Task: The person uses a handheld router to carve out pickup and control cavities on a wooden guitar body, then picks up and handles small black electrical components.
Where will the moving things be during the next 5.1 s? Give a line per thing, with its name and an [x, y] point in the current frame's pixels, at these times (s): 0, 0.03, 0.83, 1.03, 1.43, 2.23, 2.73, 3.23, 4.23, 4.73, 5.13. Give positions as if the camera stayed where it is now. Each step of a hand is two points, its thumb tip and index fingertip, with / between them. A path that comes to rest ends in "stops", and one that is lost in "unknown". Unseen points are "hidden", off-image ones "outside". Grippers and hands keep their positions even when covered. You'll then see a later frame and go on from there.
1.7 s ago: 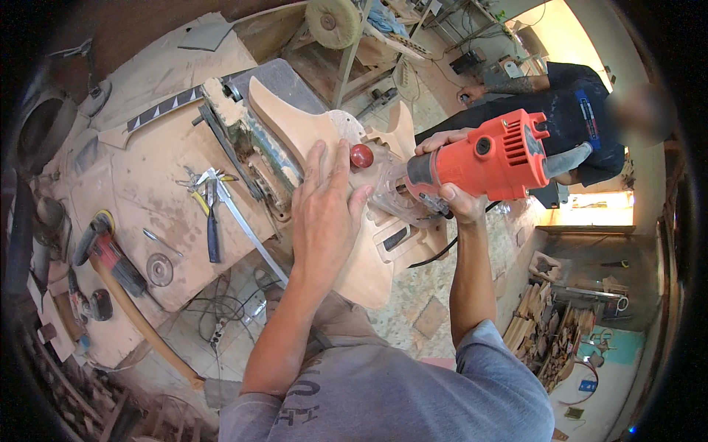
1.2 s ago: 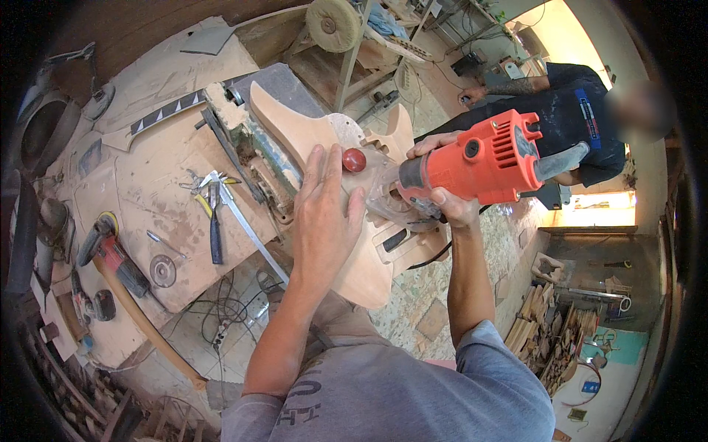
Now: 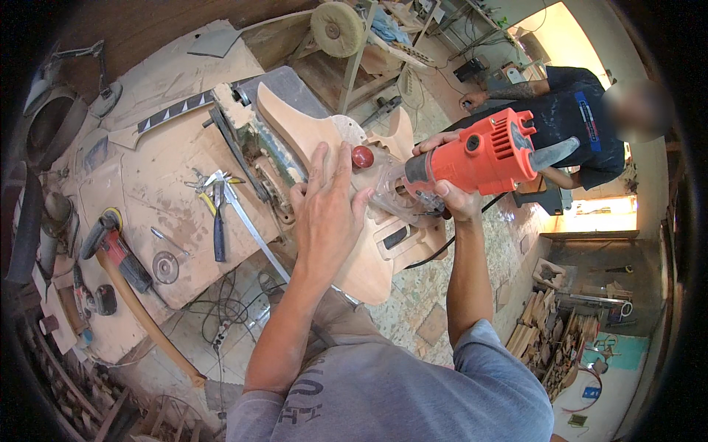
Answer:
orange handheld router with clear base: [457, 162] [457, 163] [461, 169] [461, 169] [460, 167] [461, 172] [462, 174] [458, 175] [462, 184] stops
right hand: [433, 187]/[437, 136] [433, 187]/[437, 136] [435, 192]/[444, 142] [435, 193]/[445, 143] [434, 190]/[445, 141] [435, 194]/[444, 147] [435, 195]/[446, 148] [431, 199]/[441, 152] [433, 205]/[443, 160] [431, 204]/[447, 156] [432, 202]/[449, 157]

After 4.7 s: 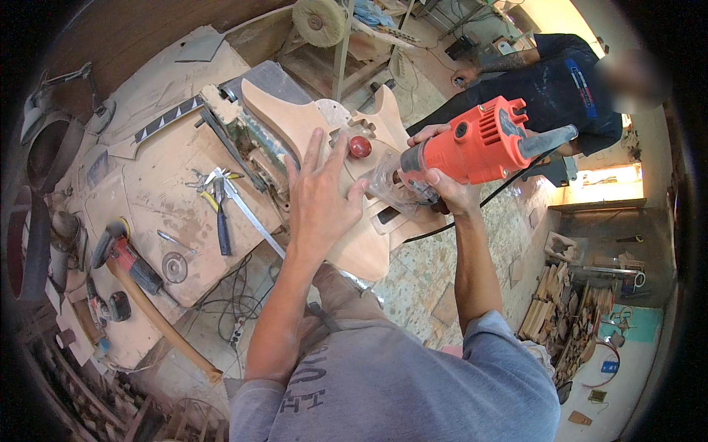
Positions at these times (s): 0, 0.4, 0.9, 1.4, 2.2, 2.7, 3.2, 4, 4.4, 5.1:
orange handheld router with clear base: [449, 151] [452, 152] [452, 151] [450, 152] [441, 156] [434, 158] [427, 157] [428, 174] [432, 172] [443, 165]
left hand: [359, 185]/[342, 134] [362, 183]/[344, 135] [361, 184]/[342, 133] [358, 185]/[341, 134] [345, 171]/[333, 138] [332, 171]/[320, 143] [333, 195]/[312, 161] [331, 201]/[313, 167] [338, 198]/[319, 163] [343, 195]/[332, 162]
right hand: [421, 174]/[434, 126] [422, 172]/[436, 127] [423, 172]/[436, 127] [420, 174]/[434, 127] [410, 181]/[417, 135] [399, 183]/[413, 136] [394, 181]/[408, 135] [389, 197]/[409, 147] [397, 191]/[411, 144] [412, 182]/[426, 137]

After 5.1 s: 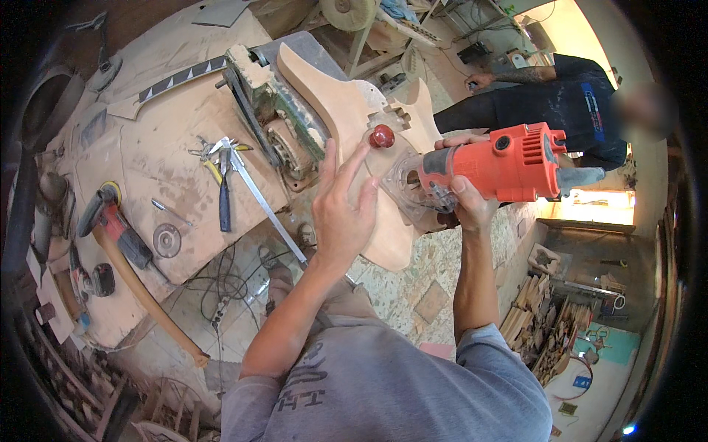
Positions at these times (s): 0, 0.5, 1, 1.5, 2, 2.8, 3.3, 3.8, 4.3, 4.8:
orange handheld router with clear base: [478, 167] [487, 160] [489, 158] [481, 162] [475, 164] [467, 169] stops
left hand: [369, 181]/[364, 145] [359, 178]/[357, 146] [359, 177]/[357, 147] [368, 178]/[360, 150] [370, 178]/[360, 147] [357, 180]/[351, 140] stops
right hand: [450, 178]/[461, 137] [461, 172]/[472, 134] [464, 168]/[475, 133] [453, 174]/[464, 136] [444, 176]/[455, 138] [426, 182]/[447, 145] stops

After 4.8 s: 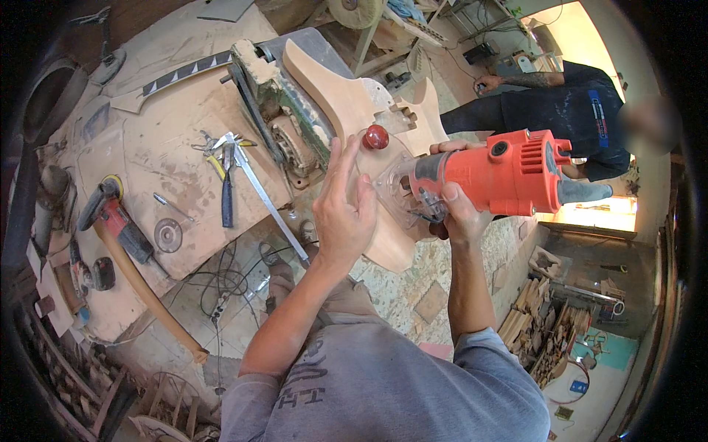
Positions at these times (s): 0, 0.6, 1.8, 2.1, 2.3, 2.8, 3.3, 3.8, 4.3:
orange handheld router with clear base: [472, 173] [467, 163] [466, 164] [470, 167] [469, 166] [472, 167] [470, 166] [468, 162] [468, 158]
right hand: [436, 184]/[457, 143] [432, 173]/[453, 136] [430, 177]/[454, 133] [429, 177]/[453, 136] [432, 176]/[454, 133] [437, 178]/[461, 132] [435, 178]/[456, 133] [433, 173]/[455, 129] [432, 168]/[454, 125]

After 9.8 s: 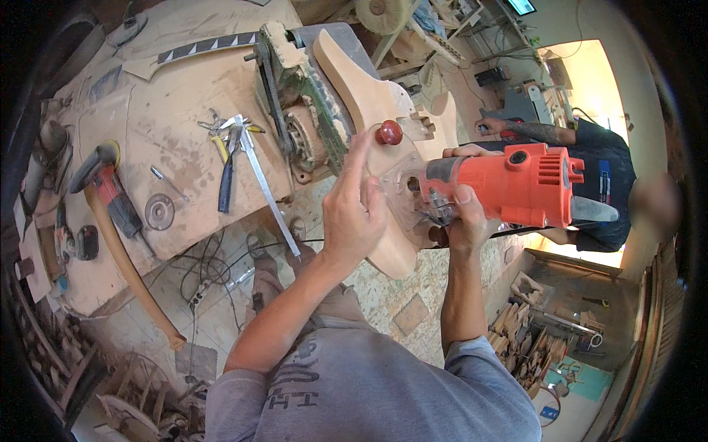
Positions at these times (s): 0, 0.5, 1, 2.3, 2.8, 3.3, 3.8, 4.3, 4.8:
left hand: [371, 179]/[363, 131] [370, 179]/[363, 133] [371, 180]/[362, 132] [374, 180]/[380, 141] [372, 187]/[378, 147] [370, 189]/[376, 149] stops

